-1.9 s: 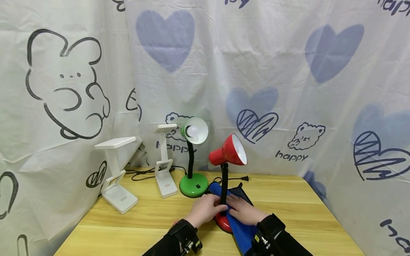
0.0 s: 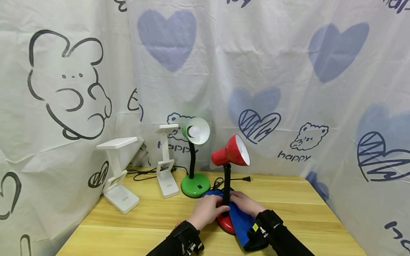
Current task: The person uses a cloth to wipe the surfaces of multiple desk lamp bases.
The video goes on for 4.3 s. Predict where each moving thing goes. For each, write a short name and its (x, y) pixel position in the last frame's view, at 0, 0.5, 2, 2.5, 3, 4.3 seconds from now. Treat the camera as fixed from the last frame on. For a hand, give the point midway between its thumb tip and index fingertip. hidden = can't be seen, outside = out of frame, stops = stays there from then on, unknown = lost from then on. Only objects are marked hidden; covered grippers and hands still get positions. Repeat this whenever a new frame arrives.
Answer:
red desk lamp: (227, 186) (227, 187) (227, 187) (227, 187) (228, 187) (250, 175)
blue cleaning cloth: (240, 220) (246, 225) (267, 202) (287, 214) (306, 215) (312, 217)
left hand: (225, 209) (224, 209) (225, 209) (225, 209) (222, 219) (241, 207)
right hand: (223, 197) (229, 202) (278, 193) (308, 204) (332, 210) (340, 212)

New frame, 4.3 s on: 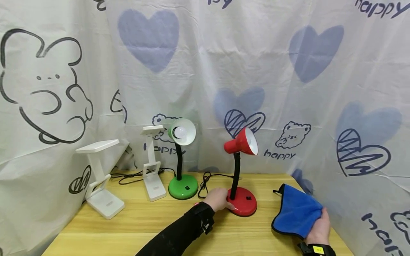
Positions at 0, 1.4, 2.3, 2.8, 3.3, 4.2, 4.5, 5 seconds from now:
red desk lamp: (236, 174) (247, 162) stops
green desk lamp: (180, 159) (180, 159) (180, 160) (180, 159) (179, 160) (184, 165) (187, 168) (191, 173)
left hand: (228, 206) (243, 205) (181, 172) (177, 169) (179, 171) (183, 178) (186, 181) (191, 186)

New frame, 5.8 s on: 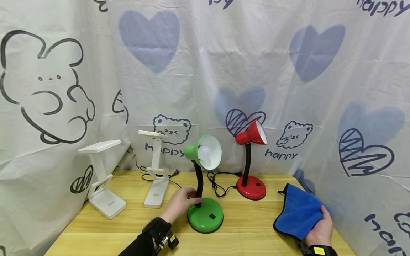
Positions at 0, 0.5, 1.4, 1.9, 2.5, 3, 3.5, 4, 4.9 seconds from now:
green desk lamp: (201, 184) (204, 191) stops
blue cleaning cloth: (297, 213) (296, 213) (240, 222) (228, 211) (225, 201) (226, 214) (225, 211) (225, 208) (221, 223)
left hand: (200, 198) (203, 206) (204, 207) (204, 207) stops

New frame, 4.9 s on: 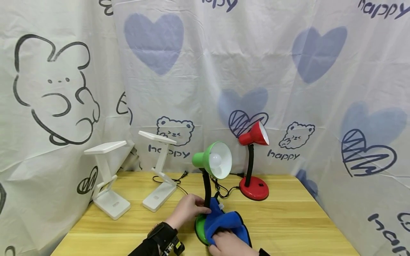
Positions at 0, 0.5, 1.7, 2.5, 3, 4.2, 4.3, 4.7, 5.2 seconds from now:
blue cleaning cloth: (226, 223) (219, 228) (229, 206) (223, 224) (228, 208) (226, 222) (226, 223) (228, 208) (226, 207)
right hand: (207, 246) outside (214, 216) (207, 248) (213, 220) unknown

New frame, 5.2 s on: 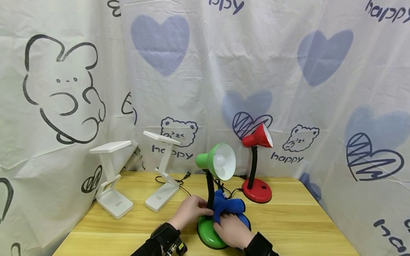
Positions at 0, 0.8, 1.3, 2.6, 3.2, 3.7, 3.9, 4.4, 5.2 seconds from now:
blue cleaning cloth: (229, 209) (222, 230) (218, 226) (226, 206) (228, 218) (219, 228) (215, 225) (222, 229) (228, 211)
right hand: (212, 221) (206, 254) (203, 251) (212, 217) (222, 239) (209, 255) (203, 250) (216, 255) (213, 225)

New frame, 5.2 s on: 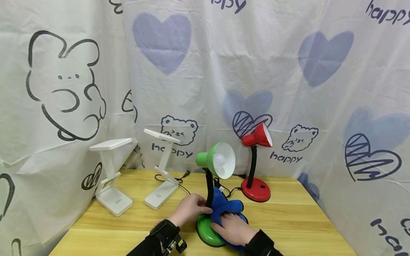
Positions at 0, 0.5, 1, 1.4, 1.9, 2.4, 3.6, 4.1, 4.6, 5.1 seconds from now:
blue cleaning cloth: (227, 209) (227, 217) (216, 229) (213, 223) (226, 220) (225, 206) (215, 226) (214, 223) (230, 218) (224, 210)
right hand: (212, 223) (212, 235) outside (204, 246) (223, 240) (212, 216) (207, 251) (210, 245) (228, 230) (214, 200)

